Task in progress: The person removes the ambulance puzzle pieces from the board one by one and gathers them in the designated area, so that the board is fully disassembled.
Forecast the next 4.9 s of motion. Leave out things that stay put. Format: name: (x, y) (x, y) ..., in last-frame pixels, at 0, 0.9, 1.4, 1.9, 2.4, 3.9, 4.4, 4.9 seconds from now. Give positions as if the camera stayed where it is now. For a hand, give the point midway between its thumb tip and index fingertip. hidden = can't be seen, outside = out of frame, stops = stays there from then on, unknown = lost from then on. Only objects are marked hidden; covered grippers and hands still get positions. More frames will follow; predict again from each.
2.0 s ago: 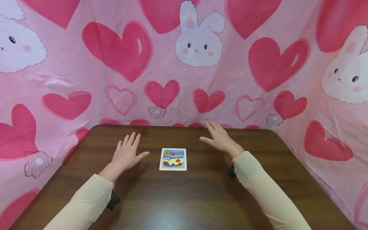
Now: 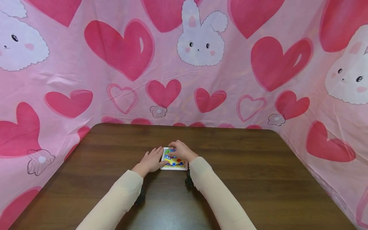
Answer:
green corner puzzle piece: (168, 151) (168, 151) (168, 151) (168, 151) (167, 151) (168, 150) (174, 146) (185, 143)
right hand: (167, 152) (167, 154) (165, 154) (165, 154) (165, 153) (170, 150) (176, 146) (187, 142)

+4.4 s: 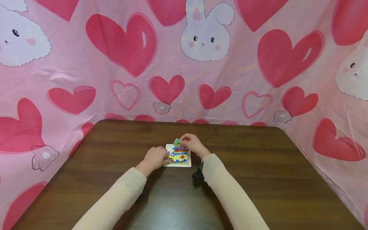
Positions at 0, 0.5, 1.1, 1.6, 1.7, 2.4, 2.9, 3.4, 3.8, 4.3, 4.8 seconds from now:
green corner puzzle piece: (177, 143) (188, 140) (202, 143) (205, 149) stops
right hand: (179, 143) (191, 139) (205, 142) (208, 147) (208, 147) (208, 147) (208, 145) (198, 139) (189, 140) (180, 147) (176, 150)

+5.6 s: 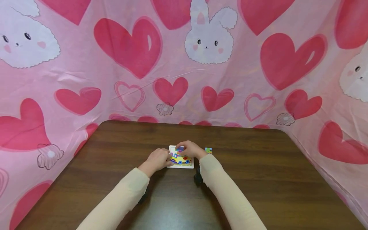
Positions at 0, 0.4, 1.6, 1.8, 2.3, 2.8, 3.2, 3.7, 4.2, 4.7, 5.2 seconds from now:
blue and red edge puzzle piece: (181, 149) (181, 148) (184, 146) (186, 144) (195, 142) (210, 144) (216, 147) (219, 150) stops
right hand: (176, 153) (177, 152) (184, 146) (187, 144) (197, 142) (213, 144) (220, 147) (221, 150) stops

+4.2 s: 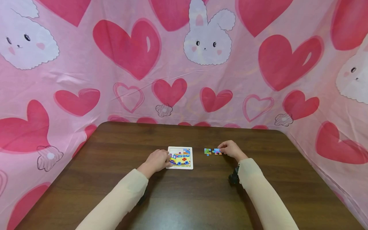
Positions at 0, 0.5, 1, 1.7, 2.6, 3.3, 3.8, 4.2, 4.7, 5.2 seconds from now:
right hand: (220, 151) (220, 151) (220, 152) (213, 144) (193, 147) (184, 155) stops

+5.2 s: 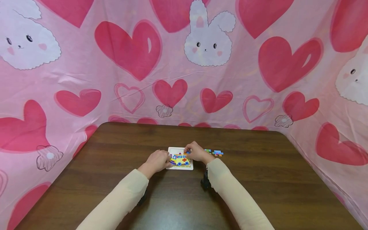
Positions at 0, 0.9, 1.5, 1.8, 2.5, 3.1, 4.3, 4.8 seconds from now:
blue and orange corner puzzle piece: (188, 151) (187, 150) (189, 150) (192, 148) (214, 143) (227, 149) (229, 154) (228, 154)
right hand: (185, 157) (187, 152) (188, 150) (193, 148) (215, 142) (230, 148) (231, 153) (230, 147)

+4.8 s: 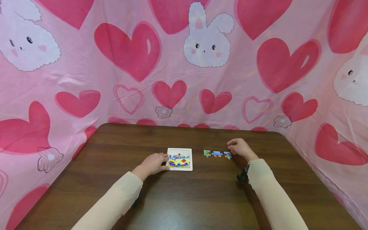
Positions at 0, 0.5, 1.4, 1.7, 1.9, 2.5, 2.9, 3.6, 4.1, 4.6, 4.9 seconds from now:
right hand: (229, 147) (216, 142) (185, 150) (179, 154) (176, 157) (174, 159) (173, 160) (174, 159) (174, 158) stops

